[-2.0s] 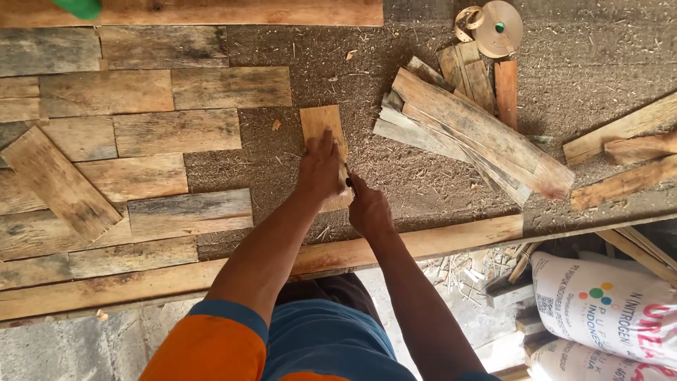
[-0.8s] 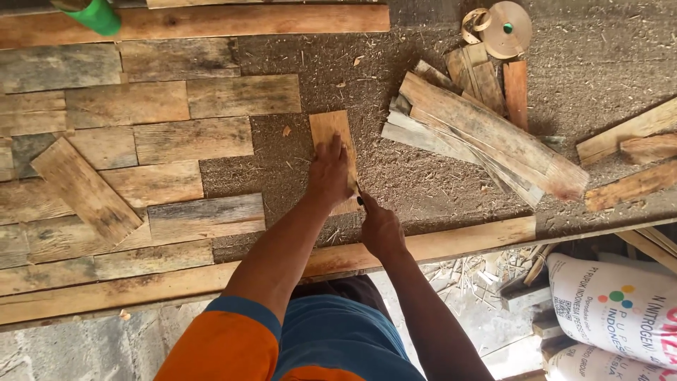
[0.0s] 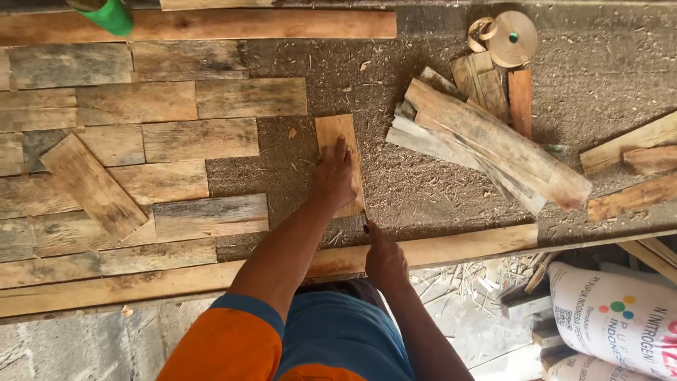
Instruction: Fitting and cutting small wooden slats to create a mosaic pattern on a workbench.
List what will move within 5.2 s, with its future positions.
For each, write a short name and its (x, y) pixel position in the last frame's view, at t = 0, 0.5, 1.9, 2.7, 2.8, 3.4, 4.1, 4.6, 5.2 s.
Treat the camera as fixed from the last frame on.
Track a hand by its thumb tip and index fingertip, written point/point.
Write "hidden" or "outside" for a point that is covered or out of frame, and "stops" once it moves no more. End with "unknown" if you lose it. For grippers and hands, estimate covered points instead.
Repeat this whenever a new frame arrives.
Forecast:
red utility knife: (367, 226) (366, 176) (361, 200) (362, 197) (362, 197) (361, 210) (362, 222) (374, 239) (374, 164)
right hand: (375, 250)/(371, 225) (371, 191)/(366, 170) (369, 219)/(362, 195) (369, 210)/(366, 194) (369, 212)/(366, 195) (367, 224)/(365, 204) (370, 244)/(368, 217) (380, 255)/(378, 231) (379, 182)/(379, 160)

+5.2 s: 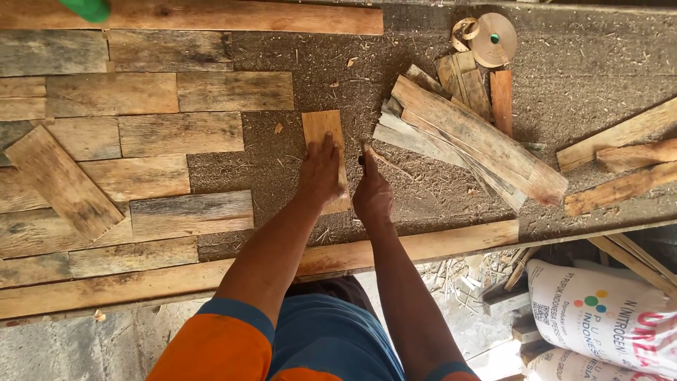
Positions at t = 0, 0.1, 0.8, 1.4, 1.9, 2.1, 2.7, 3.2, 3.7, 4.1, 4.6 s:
red utility knife: (363, 159) (356, 150) (342, 125) (345, 157) (386, 183) (385, 184) (389, 197) stops
short light-brown wooden slat: (326, 162) (327, 162) (327, 162) (327, 163) (327, 163) (326, 164) (318, 156) (300, 155) (294, 174) stops
thin wood sliver: (388, 162) (388, 162) (388, 162) (388, 162) (388, 162) (388, 162) (388, 162) (382, 122) (335, 70) (319, 73) (328, 101)
left hand: (342, 198)/(332, 143) (341, 198)/(331, 143) (343, 199)/(331, 141) (335, 195)/(333, 144) (340, 199)/(333, 144) (341, 200)/(329, 147) (335, 180)/(298, 149) (318, 182)/(269, 161) (306, 203)/(282, 177) (309, 206)/(288, 181) (310, 208)/(288, 183)
right hand: (368, 177)/(367, 154) (362, 166)/(358, 145) (342, 143)/(346, 124) (351, 174)/(346, 154) (387, 209)/(384, 176) (386, 206)/(392, 177) (390, 167)/(393, 171) (368, 138)/(363, 137) (325, 140)/(328, 88) (327, 140)/(329, 102) (341, 123)/(342, 117)

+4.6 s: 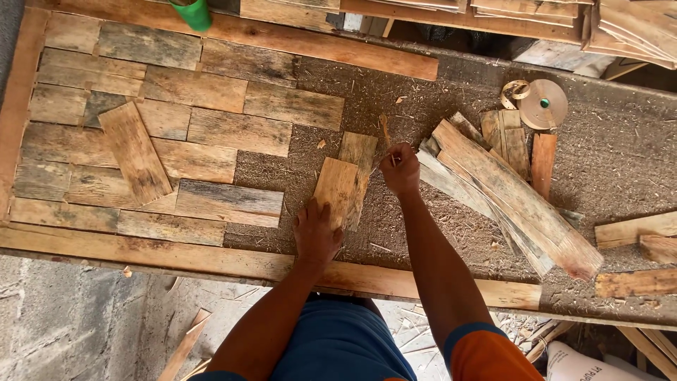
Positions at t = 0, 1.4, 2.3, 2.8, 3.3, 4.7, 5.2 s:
short light-brown wooden slat: (333, 197) (332, 220) (340, 226) (329, 223) (324, 215) (383, 216) (386, 221)
short dark-stained wooden slat: (357, 177) (357, 177) (357, 177) (357, 177) (357, 177) (343, 182) (343, 190)
thin wood sliver: (386, 135) (428, 259) hidden hidden hidden hidden hidden
left hand: (339, 231)/(325, 202) (313, 231)/(298, 210) (323, 242)/(305, 216) (316, 238)/(297, 215) (320, 238)/(307, 218) (318, 219)/(312, 205) (321, 223)/(319, 212)
right hand: (386, 160)/(388, 154) (402, 253)/(404, 247) (482, 331)/(512, 349) (384, 259)/(385, 247) (341, 221)/(353, 213) (357, 225)/(361, 213) (353, 219)/(353, 215)

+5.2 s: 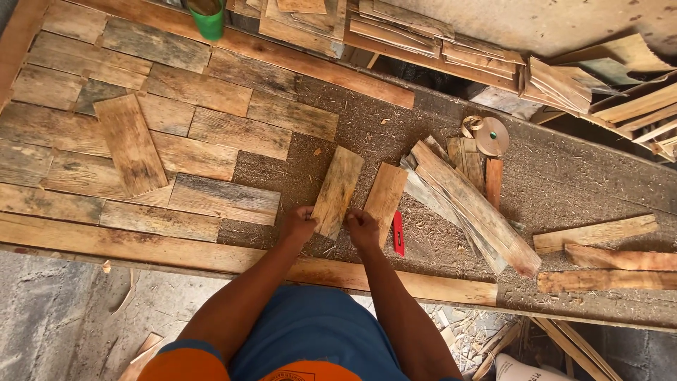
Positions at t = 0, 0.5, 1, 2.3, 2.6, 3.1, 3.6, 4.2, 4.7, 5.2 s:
short dark-stained wooden slat: (336, 192) (341, 207) (342, 214) (363, 205) (336, 206) (153, 153) (131, 144) stops
long weathered wooden slat: (465, 196) (465, 196) (465, 196) (465, 196) (465, 196) (465, 196) (465, 196) (465, 196) (469, 188) (498, 160)
left hand: (318, 219)/(315, 210) (315, 238)/(315, 228) (319, 243)/(317, 235) (324, 243)/(321, 231) (321, 244)/(322, 231) (168, 193)/(165, 190) (228, 205)/(219, 195) (306, 247)/(306, 235) (309, 248)/(305, 236) (321, 241)/(317, 231)
right hand: (347, 215)/(346, 213) (372, 184)/(372, 182) (374, 188)/(371, 193) (370, 211)/(370, 196) (342, 213)/(342, 201) (342, 234)/(350, 219) (374, 237)/(379, 226) (479, 212)/(486, 199) (474, 207)/(487, 183) (521, 194)/(522, 195)

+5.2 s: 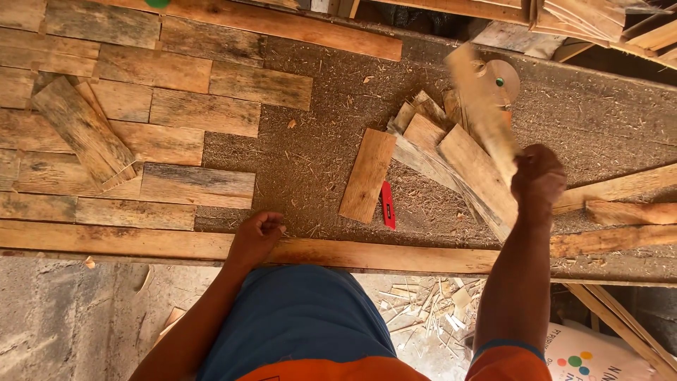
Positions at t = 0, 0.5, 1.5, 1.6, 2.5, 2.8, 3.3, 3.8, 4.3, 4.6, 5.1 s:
red utility knife: (388, 203) (388, 203) (386, 202) (390, 201) (417, 219) stops
short light-brown wooden slat: (367, 175) (367, 175) (367, 175) (367, 175) (360, 181) (365, 182) (459, 217) (422, 204) (395, 182) (344, 187) (328, 180)
long weathered wooden slat: (489, 122) (433, 159) (333, 162) (333, 168) (335, 172) (336, 173) (343, 176) (345, 179) (334, 180) (330, 180) (327, 179)
left hand: (284, 228)/(281, 217) (326, 201)/(325, 189) (247, 186)/(246, 177) (246, 186)/(244, 177) (249, 175)/(248, 163) (249, 174)/(248, 162) (257, 172)/(258, 160) (259, 168)/(261, 158) (247, 168)/(248, 157) (248, 172)/(245, 155) (252, 171)/(250, 156)
right hand: (516, 161)/(517, 162) (414, 177)/(416, 173) (381, 215)/(392, 203) (386, 216)/(400, 204) (340, 213)/(385, 190) (365, 204)/(370, 206) (466, 248)/(470, 248) (444, 236)/(447, 232) (430, 210)/(428, 203) (380, 182)/(377, 180) (359, 168)/(358, 168)

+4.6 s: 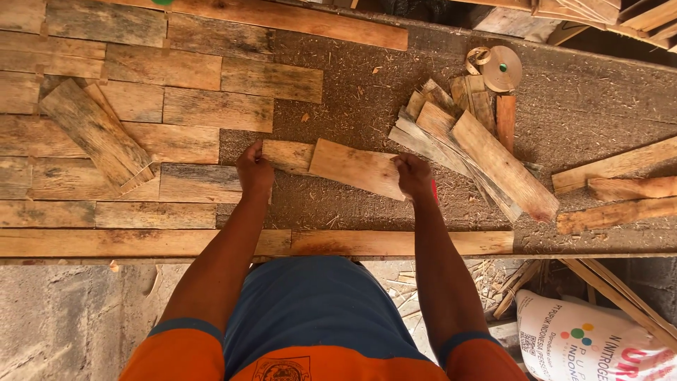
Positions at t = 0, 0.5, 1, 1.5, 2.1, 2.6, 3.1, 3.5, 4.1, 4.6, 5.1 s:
red utility knife: (435, 193) (435, 193) (435, 193) (435, 193) (435, 193) (435, 193) (435, 193) (435, 193) (434, 183) (399, 167) (391, 163)
short light-brown wooden slat: (360, 169) (341, 164) (342, 164) (340, 164) (341, 165) (339, 165) (341, 164) (341, 163) (336, 161) stops
left hand: (264, 158)/(259, 140) (267, 157)/(264, 142) (293, 158)/(292, 142) (324, 174)/(335, 154) (330, 178)/(337, 151) (329, 179)/(340, 153) (325, 172)/(342, 153) (333, 174)/(343, 156) (340, 175)/(342, 159) (345, 174)/(362, 159) (346, 184)/(377, 167)
right hand: (397, 162)/(394, 161) (374, 149)/(372, 150) (372, 148)/(369, 149) (398, 153)/(395, 145) (389, 173)/(389, 171) (388, 173)/(388, 170) (386, 171)/(390, 168) (388, 171)/(389, 170) (427, 190)/(440, 187) (396, 178)/(399, 161) (388, 182)/(394, 161)

